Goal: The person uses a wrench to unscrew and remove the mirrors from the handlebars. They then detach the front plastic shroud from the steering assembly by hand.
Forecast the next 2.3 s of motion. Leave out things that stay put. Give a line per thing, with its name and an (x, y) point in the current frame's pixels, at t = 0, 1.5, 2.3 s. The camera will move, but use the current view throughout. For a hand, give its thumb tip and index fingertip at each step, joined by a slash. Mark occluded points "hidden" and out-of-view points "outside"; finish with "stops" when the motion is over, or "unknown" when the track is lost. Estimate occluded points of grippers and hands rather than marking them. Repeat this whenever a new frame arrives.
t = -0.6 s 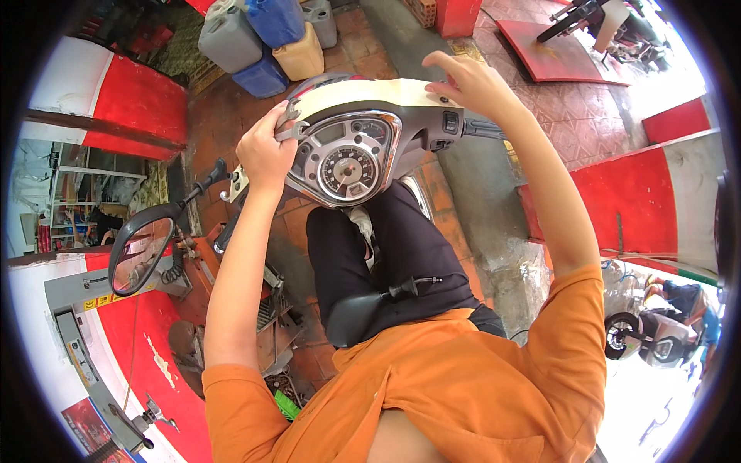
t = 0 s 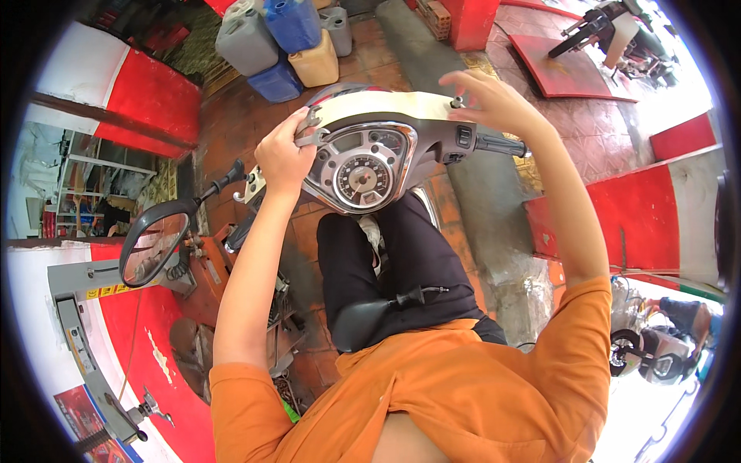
right hand: (458, 103)/(461, 97) (453, 100)/(448, 88) (462, 103)/(454, 90)

